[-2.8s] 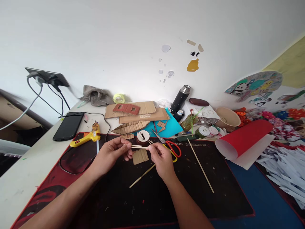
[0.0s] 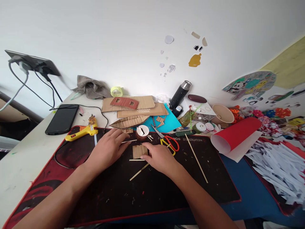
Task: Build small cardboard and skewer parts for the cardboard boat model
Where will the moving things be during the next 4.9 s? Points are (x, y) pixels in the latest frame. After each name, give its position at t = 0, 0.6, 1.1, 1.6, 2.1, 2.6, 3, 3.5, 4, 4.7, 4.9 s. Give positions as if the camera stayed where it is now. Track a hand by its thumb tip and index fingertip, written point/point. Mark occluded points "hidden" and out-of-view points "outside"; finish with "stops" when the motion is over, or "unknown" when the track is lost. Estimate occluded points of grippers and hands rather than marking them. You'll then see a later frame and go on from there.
long bamboo skewer: (147, 165) (147, 165) (147, 165) (154, 163) (155, 164) (155, 166) (155, 165) (157, 161) stops
left hand: (131, 142)/(130, 140) (135, 161)/(132, 165) (135, 161)/(133, 164) (140, 158)/(145, 153) (140, 158)/(146, 155) (140, 159)/(146, 153) (141, 159)/(146, 154) (140, 158)/(146, 152) stops
right hand: (141, 156)/(142, 144) (144, 160)/(147, 149) (148, 158)/(148, 149) (156, 164)/(153, 159) (154, 165)/(152, 163) (156, 167)/(152, 166) (155, 164)/(154, 167) (160, 161)/(156, 162) (162, 160)/(155, 157) (158, 161)/(154, 158) (157, 161)/(153, 158)

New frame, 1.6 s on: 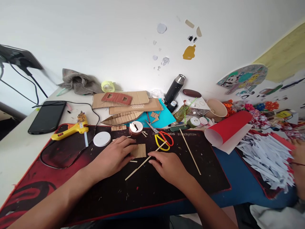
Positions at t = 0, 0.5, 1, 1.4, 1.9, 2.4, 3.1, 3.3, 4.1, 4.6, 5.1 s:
long bamboo skewer: (147, 160) (148, 160) (148, 162) (149, 160) (151, 157) (152, 155) (151, 156) stops
right hand: (151, 160)/(147, 155) (148, 160)/(146, 159) (150, 162)/(146, 161) (150, 160)/(148, 162) (154, 157)/(151, 158) (157, 155)/(150, 153) (152, 156)/(148, 154) (152, 156)/(148, 154) (151, 157)/(150, 160) (150, 157)/(148, 158) (149, 159)/(147, 159)

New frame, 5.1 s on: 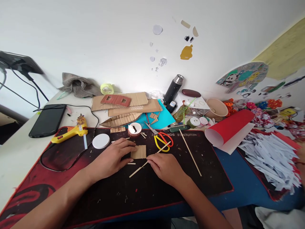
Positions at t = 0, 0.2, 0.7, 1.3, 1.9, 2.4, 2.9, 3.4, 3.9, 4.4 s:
small red paint jar: (203, 123) (203, 123) (203, 123) (203, 123) (203, 123) (203, 123) (202, 122) (201, 121) (208, 118) (169, 142)
small white paint jar lid: (203, 121) (203, 121) (203, 121) (203, 121) (203, 121) (204, 120) (203, 120) (202, 119) (211, 116) (176, 141)
right hand: (149, 160)/(147, 161) (148, 160)/(145, 159) (147, 160)/(145, 158) (148, 160)/(144, 158) (194, 128)/(191, 126) (204, 124)/(206, 114) (202, 125)/(203, 114) (202, 123)/(201, 117) (209, 119)/(212, 111) (174, 146)/(172, 134)

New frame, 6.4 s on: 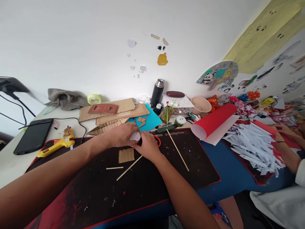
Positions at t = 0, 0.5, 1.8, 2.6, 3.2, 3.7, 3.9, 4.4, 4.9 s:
small red paint jar: (138, 140) (138, 139) (147, 128) stops
small white paint jar lid: (135, 136) (137, 136) (131, 120) (137, 119) stops
green paintbrush with red tip: (167, 115) (167, 115) (167, 115) (167, 115) (167, 114) (175, 109) (174, 110) (169, 113) (169, 112)
left hand: (136, 142)/(138, 136) (141, 141)/(136, 133) (131, 124)/(134, 117) (139, 117)/(142, 111) (148, 119)/(148, 117) (135, 126)/(135, 124) (138, 129)/(141, 125) (149, 137)/(151, 135) (132, 136)/(139, 132)
right hand: (133, 143)/(136, 136) (135, 142)/(138, 137) (144, 130)/(147, 123) (148, 129)/(149, 122) (166, 121)/(168, 111) (172, 111)/(168, 108) (173, 113)/(168, 110) (167, 116)/(165, 109) (180, 106)/(179, 106)

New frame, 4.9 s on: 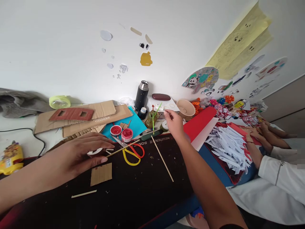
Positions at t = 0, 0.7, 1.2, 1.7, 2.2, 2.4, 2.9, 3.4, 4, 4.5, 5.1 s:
green paintbrush: (158, 109) (162, 110) (162, 113) (162, 114) (167, 113) (170, 113) (168, 114) (167, 115) (168, 116) stops
left hand: (105, 157)/(116, 148) (139, 126)/(141, 115) (153, 125)/(153, 114) (151, 120)/(150, 115) (151, 120)/(149, 114) (151, 120)/(150, 113) (151, 120)/(150, 114) (151, 120)/(151, 113) stops
right hand: (165, 112)/(164, 111) (164, 103)/(163, 108) (164, 104)/(164, 111) (165, 104)/(163, 112) (177, 101)/(174, 109) (180, 102)/(177, 109) (177, 104)/(174, 111) (175, 102)/(172, 111) (177, 103)/(173, 114) (177, 106)/(172, 114) (176, 109)/(171, 116)

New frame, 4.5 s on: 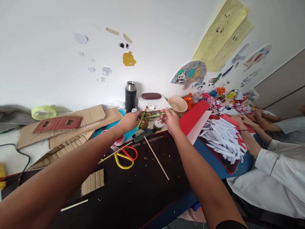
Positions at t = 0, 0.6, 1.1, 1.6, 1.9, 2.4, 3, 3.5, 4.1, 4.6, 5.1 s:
small cardboard square: (92, 182) (92, 182) (92, 182) (92, 182) (92, 182) (92, 182) (92, 182) (92, 182) (92, 182) (92, 182) (99, 182)
green paintbrush: (158, 115) (158, 116) (159, 115) (157, 115) (157, 115) (158, 115) (184, 121) (141, 158) (131, 163) (131, 161) (128, 162)
left hand: (142, 120)/(143, 112) (142, 120)/(143, 112) (142, 121)/(143, 112) (143, 120)/(143, 111) (142, 120)/(143, 111) (143, 120)/(143, 110) (108, 118)/(108, 106) (54, 172)/(57, 171) (64, 177)/(62, 181) (64, 177)/(62, 179) (97, 192)/(103, 178)
right hand: (165, 104)/(162, 112) (164, 107)/(161, 114) (164, 107)/(161, 113) (164, 107)/(160, 114) (163, 108)/(159, 114) (162, 105)/(158, 113) (194, 115)/(184, 120) (157, 145)/(152, 153) (147, 145)/(144, 156) (147, 147)/(144, 155) (146, 147)/(140, 156)

